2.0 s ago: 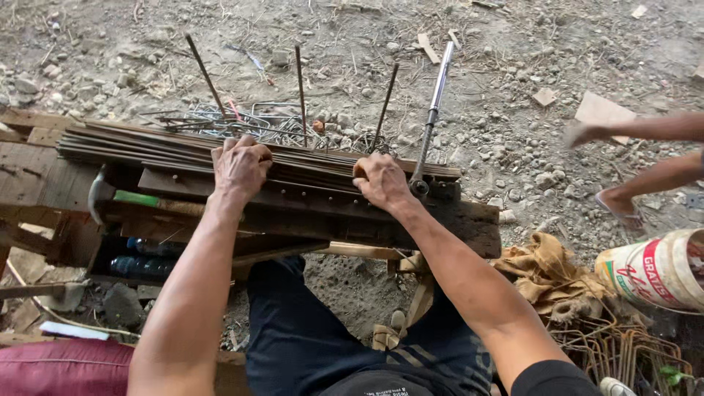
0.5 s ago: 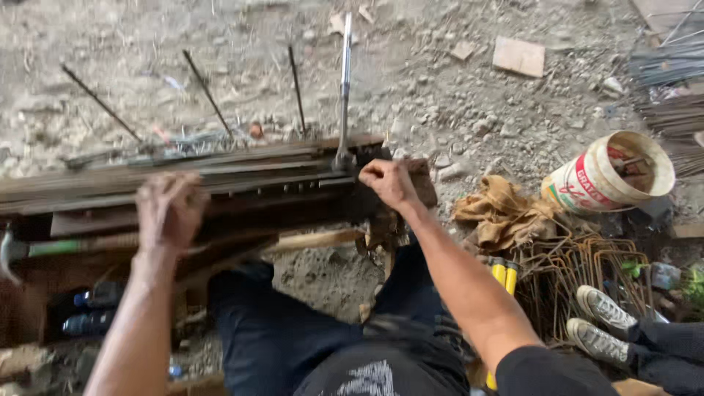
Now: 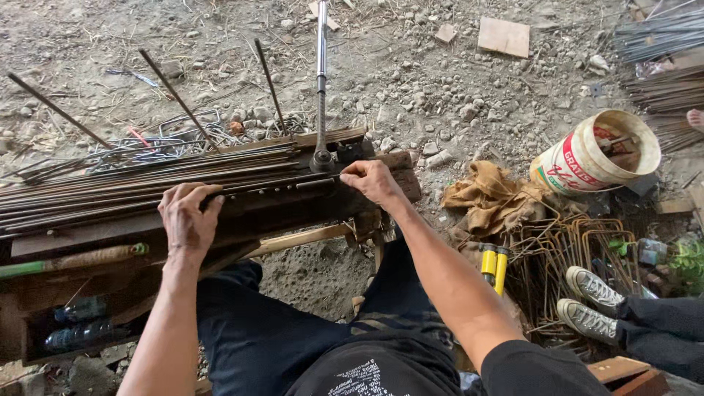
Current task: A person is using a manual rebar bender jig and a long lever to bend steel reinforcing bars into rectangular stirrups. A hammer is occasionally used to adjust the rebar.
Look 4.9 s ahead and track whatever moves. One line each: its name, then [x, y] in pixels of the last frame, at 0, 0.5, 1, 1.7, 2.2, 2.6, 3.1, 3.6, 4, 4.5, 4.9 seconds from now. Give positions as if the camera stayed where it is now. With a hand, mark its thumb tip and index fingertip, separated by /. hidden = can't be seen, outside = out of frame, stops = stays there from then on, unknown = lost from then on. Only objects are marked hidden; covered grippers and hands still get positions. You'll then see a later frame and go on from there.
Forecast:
long steel bending lever: [321, 79] [321, 79] [321, 79] [344, 86] [414, 119] [419, 118] [458, 170] [471, 227] [473, 244] [472, 214] [455, 158]
right hand: [343, 177]/[342, 172] [344, 171]/[344, 173] [347, 169]/[347, 176] [348, 122]/[337, 114] [421, 116]/[420, 114] [428, 118]/[430, 115] [459, 180]/[471, 179] [459, 237]/[474, 239] [461, 253]/[477, 260] [465, 226]/[478, 206] [442, 184]/[447, 151]

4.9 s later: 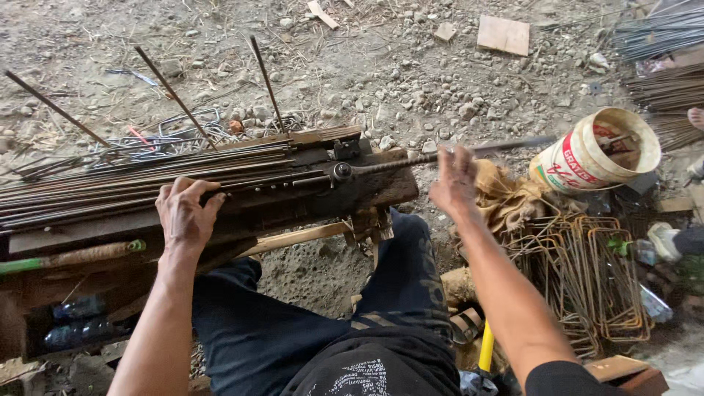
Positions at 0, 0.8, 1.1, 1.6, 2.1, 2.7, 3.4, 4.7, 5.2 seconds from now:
long steel bending lever: [449, 155] [303, 79] stops
thin steel rebar rod: [187, 195] [195, 182] [302, 89] [377, 130] [372, 103] [394, 156] [408, 171] [351, 172] [348, 170]
left hand: [222, 199]/[217, 187] [224, 174]/[226, 173] [298, 122]/[309, 121] [318, 220]/[319, 209] [282, 236]/[289, 228] [228, 212]/[231, 201] [195, 200]/[192, 186] [236, 217]/[228, 197] [235, 220]/[227, 197]
right hand: [435, 181]/[441, 148] [349, 155]/[351, 162] [320, 215]/[308, 208] [417, 147]/[410, 153] [398, 155]/[400, 152] [427, 186]/[423, 184] [417, 173]/[417, 172] [369, 170]/[369, 168] [340, 146]/[338, 137]

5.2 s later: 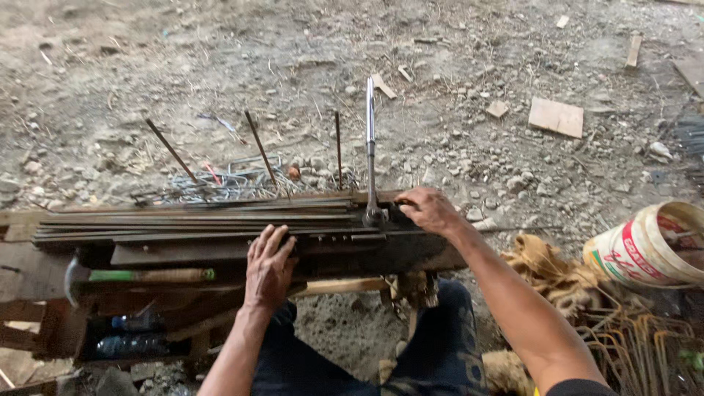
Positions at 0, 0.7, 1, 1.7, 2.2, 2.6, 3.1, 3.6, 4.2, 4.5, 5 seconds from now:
long steel bending lever: [371, 147] [379, 147] [417, 158] [461, 189] [463, 186] [469, 190] [498, 228] [507, 262] [516, 314] [517, 300] [516, 288]
thin steel rebar rod: [405, 232] [412, 234] [407, 234] [413, 236] [411, 234] [415, 237] [408, 256] [400, 276] [387, 283] [394, 295] [395, 288]
left hand: [297, 262]/[294, 240] [295, 260]/[294, 242] [295, 260]/[296, 244] [294, 259]/[295, 241] [299, 258]/[295, 242] [298, 257]/[294, 241] [301, 262]/[293, 243] outside outside outside outside
right hand: [400, 208]/[398, 200] [378, 181]/[371, 180] [414, 172]/[407, 174] [470, 186]/[464, 185] [474, 186]/[462, 185] [481, 192]/[467, 186] [495, 229]/[500, 232] [489, 263]/[509, 251] [490, 308]/[514, 321] [491, 297]/[514, 306] [496, 282]/[520, 295]

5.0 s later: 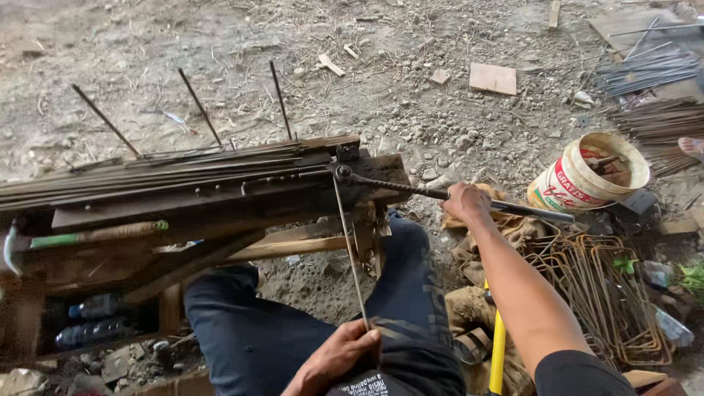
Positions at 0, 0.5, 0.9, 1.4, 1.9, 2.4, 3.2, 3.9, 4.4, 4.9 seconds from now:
long steel bending lever: [451, 197] [448, 188] [449, 187] [440, 183] [420, 141] [406, 102] [313, 54] stops
thin steel rebar rod: [340, 205] [342, 194] [313, 154] [256, 196] [263, 200] [306, 151] [333, 118] [342, 118] [346, 145] [342, 154]
left hand: [381, 331]/[383, 341] [385, 294]/[385, 300] [343, 265]/[342, 267] [356, 339]/[370, 344] [380, 339]/[376, 339] [227, 133]/[231, 110] [269, 112]/[283, 140] [272, 112]/[289, 139] [274, 141]/[286, 170] [291, 195]/[306, 197]
right hand: [437, 200]/[457, 206] [437, 194]/[458, 201] [439, 195]/[451, 192] [419, 194]/[423, 171] [307, 235]/[287, 236] [381, 157]/[372, 156] [395, 116]/[404, 130] [411, 108]/[417, 112] [414, 138]/[416, 137] [414, 150]/[419, 158]

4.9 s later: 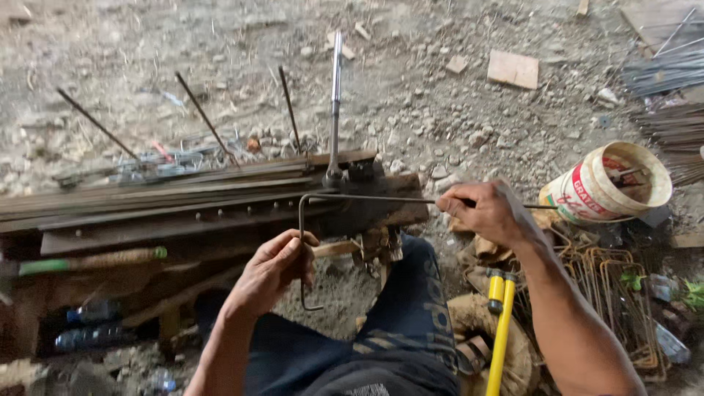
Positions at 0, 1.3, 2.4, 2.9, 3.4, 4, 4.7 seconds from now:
long steel bending lever: [336, 105] [336, 105] [324, 101] [376, 113] [416, 135] [459, 190] [470, 228]
thin steel rebar rod: [357, 198] [340, 194] [335, 196] [333, 194] [332, 196] [338, 198] [336, 202]
left hand: [299, 242]/[316, 243] [303, 260]/[299, 237] [307, 265]/[296, 233] [305, 268]/[294, 234] [307, 270]/[293, 237] [305, 286]/[300, 241] [307, 289]/[298, 244]
right hand: [439, 199]/[443, 206] [397, 190]/[403, 197] [349, 151]/[321, 141] [386, 135]/[374, 133] [433, 143]/[420, 139] [461, 196]/[467, 201] [463, 232]/[473, 234]

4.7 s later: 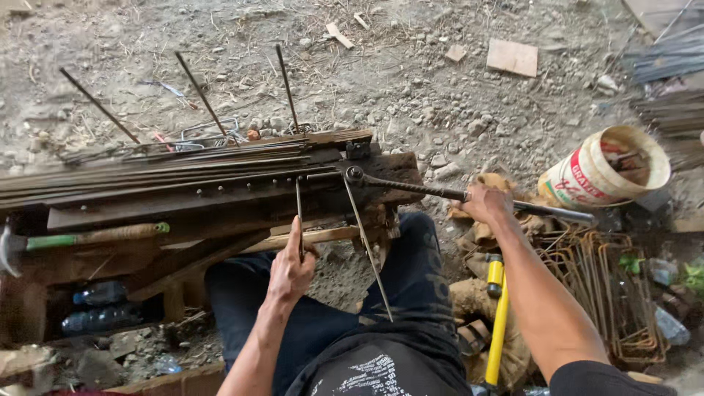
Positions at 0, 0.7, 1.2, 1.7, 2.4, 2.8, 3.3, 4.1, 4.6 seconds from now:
long steel bending lever: [466, 197] [466, 212] [466, 216] [467, 200] [465, 225] [464, 201] [451, 157] [372, 80] [325, 74]
thin steel rebar rod: [336, 175] [337, 173] [337, 176] [336, 174] [338, 173] [334, 169] [344, 172] [332, 153] [330, 157]
left hand: [308, 259]/[299, 216] [310, 261]/[300, 218] [310, 259]/[298, 219] [308, 251]/[302, 232] [354, 295]/[358, 300] [376, 281]/[375, 294] [342, 217]/[346, 213] [286, 165]/[291, 168] [287, 173]/[296, 171]
right hand: [460, 205]/[470, 208] [456, 220]/[471, 226] [458, 222]/[469, 228] [464, 202]/[473, 210] [453, 232]/[470, 236] [454, 209]/[465, 207] [361, 219]/[361, 216] [357, 123]/[359, 137] [345, 167]/[341, 169]

